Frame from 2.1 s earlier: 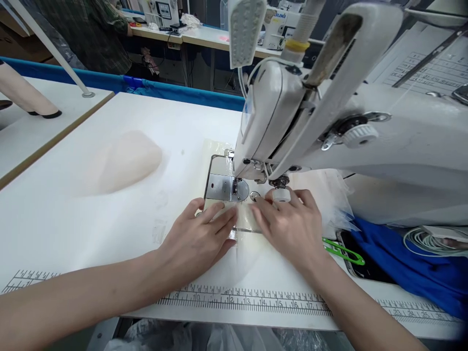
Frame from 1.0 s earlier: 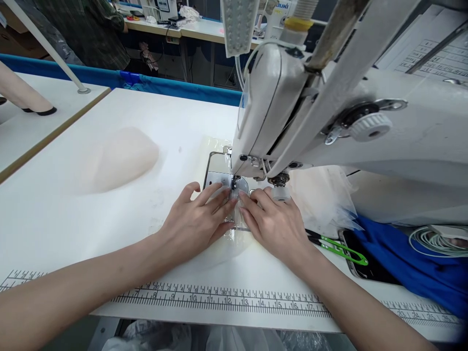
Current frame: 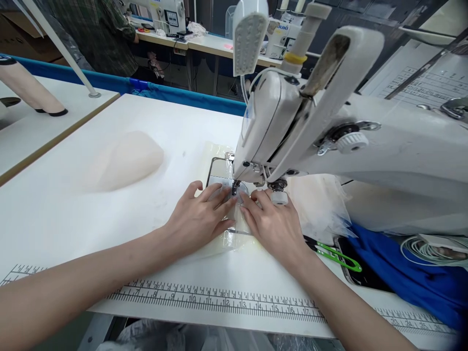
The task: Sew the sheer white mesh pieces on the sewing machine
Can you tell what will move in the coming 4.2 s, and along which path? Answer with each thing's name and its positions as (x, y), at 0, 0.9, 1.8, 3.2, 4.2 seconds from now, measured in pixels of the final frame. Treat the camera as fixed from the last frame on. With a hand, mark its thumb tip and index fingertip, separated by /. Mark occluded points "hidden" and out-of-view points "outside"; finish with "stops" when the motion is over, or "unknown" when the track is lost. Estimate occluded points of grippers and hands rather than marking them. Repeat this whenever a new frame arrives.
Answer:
sheer white mesh piece: (236, 211) (238, 208) (233, 218) (234, 203) (233, 197)
left hand: (233, 214)/(236, 199) (227, 205)/(225, 212) (226, 232)/(235, 221) (233, 203)/(235, 206) (225, 209)/(234, 200)
right hand: (243, 205)/(243, 192) (255, 213)/(243, 213) (248, 225)/(237, 228) (243, 204)/(237, 205) (243, 208)/(237, 205)

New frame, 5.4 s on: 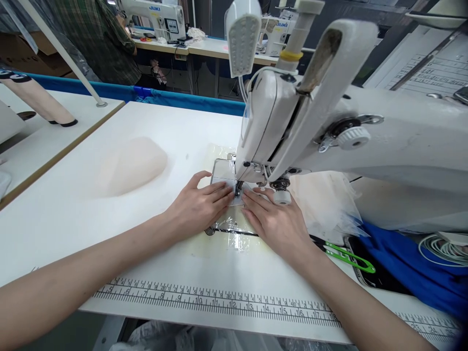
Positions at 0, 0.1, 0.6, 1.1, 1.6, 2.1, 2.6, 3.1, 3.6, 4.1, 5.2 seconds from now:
sheer white mesh piece: (235, 193) (235, 193) (235, 196) (239, 203) (238, 202) (238, 200) (235, 207) (235, 206) (234, 205) (235, 203) (234, 189)
left hand: (228, 202)/(236, 197) (227, 203)/(235, 196) (225, 202)/(221, 202) (231, 218)/(237, 207) (238, 229)/(239, 203) (238, 231)/(238, 200) (228, 218)/(236, 211) (226, 223)/(236, 215) (227, 220)/(238, 213) (232, 225)/(238, 213) (234, 211)/(235, 191)
right hand: (245, 207)/(244, 196) (244, 207)/(244, 196) (264, 211)/(242, 207) (257, 210)/(245, 199) (248, 208)/(242, 195) (248, 210)/(241, 199) (246, 224)/(238, 218) (245, 225)/(237, 225) (249, 218)/(238, 215) (242, 223)/(237, 215) (242, 209)/(243, 194)

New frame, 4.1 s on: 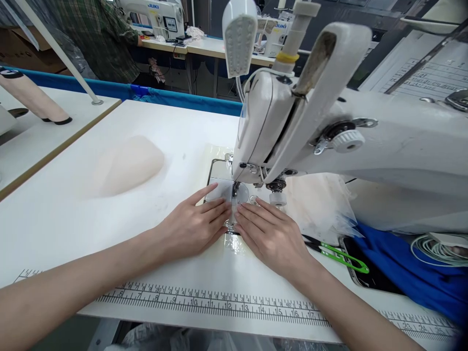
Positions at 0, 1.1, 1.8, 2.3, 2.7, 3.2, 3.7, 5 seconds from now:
sheer white mesh piece: (232, 204) (231, 190) (227, 219) (225, 220) (226, 228) (229, 218) (222, 217) (228, 224)
left hand: (229, 226)/(235, 214) (231, 212)/(232, 192) (218, 217)/(235, 209) (221, 205)/(216, 212) (234, 223)/(228, 215) (228, 205)/(230, 213) (226, 192)/(210, 209) (229, 221)/(236, 220)
right hand: (239, 224)/(234, 216) (239, 210)/(240, 195) (254, 206)/(251, 204) (235, 227)/(236, 230) (235, 224)/(236, 225) (231, 225)/(233, 207) (232, 223)/(234, 235) (241, 223)/(239, 218)

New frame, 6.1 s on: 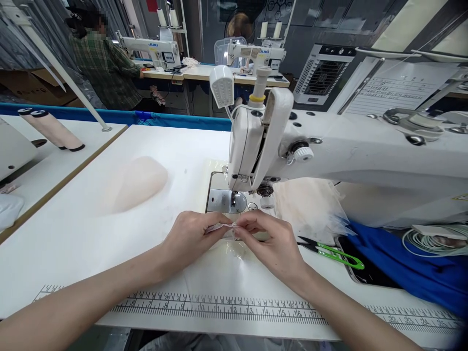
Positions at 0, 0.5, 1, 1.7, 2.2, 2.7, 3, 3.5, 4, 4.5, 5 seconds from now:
sheer white mesh piece: (228, 229) (227, 233) (227, 246) (225, 256) (227, 213) (232, 216) (232, 216) (233, 216) (233, 214) (234, 212) (231, 220)
left hand: (225, 224)/(230, 226) (229, 227)/(226, 227) (231, 238)/(233, 239) (229, 247)/(233, 254) (220, 228)/(226, 203) (231, 236)/(235, 221) (233, 232)/(235, 216) (236, 228)/(235, 213) (237, 228)/(237, 213) (236, 227)/(236, 210) (213, 224)/(221, 235)
right hand: (239, 227)/(236, 228) (242, 233)/(234, 231) (243, 254)/(238, 260) (244, 264)/(239, 267) (237, 216)/(236, 222) (243, 211)/(239, 210) (241, 218)/(239, 209) (241, 215)/(240, 204) (241, 215)/(240, 204) (245, 215)/(242, 204) (241, 235)/(238, 228)

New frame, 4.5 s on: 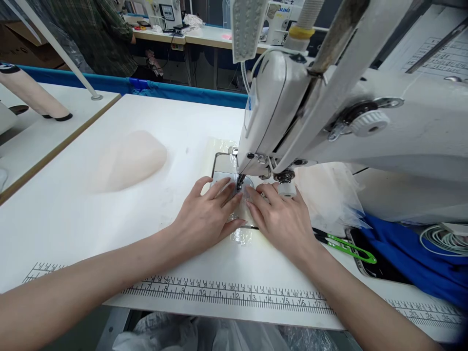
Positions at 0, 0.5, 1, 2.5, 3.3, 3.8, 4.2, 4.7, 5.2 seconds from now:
left hand: (243, 214)/(243, 196) (217, 210)/(225, 221) (243, 198)/(229, 214) (231, 203)/(243, 193) (230, 204)/(241, 197) (229, 201)/(240, 194) (238, 216)/(243, 191) (222, 191)/(236, 191) (223, 200)/(239, 198)
right hand: (253, 202)/(249, 190) (248, 223)/(244, 215) (254, 196)/(251, 200) (256, 201)/(247, 196) (261, 204)/(244, 197) (261, 202)/(244, 194) (262, 202)/(245, 192) (247, 215)/(233, 208) (251, 204)/(246, 192)

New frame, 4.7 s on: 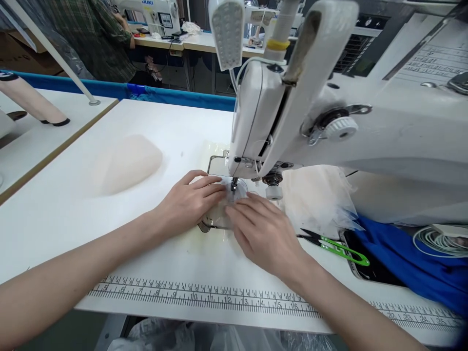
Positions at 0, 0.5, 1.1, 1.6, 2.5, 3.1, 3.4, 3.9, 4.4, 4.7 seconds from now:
left hand: (214, 194)/(229, 193) (216, 203)/(232, 200) (217, 206)/(231, 201) (217, 205)/(232, 199) (215, 207)/(231, 200) (218, 205)/(231, 201) (217, 208)/(229, 200) (220, 201)/(230, 193) (221, 197)/(228, 186) (225, 201)/(230, 186)
right hand: (239, 217)/(225, 211) (243, 207)/(239, 194) (244, 205)/(240, 192) (244, 205)/(241, 192) (238, 219)/(236, 214) (239, 215)/(238, 209) (238, 220)/(235, 212) (236, 213)/(235, 202) (238, 207)/(236, 196) (242, 206)/(239, 195)

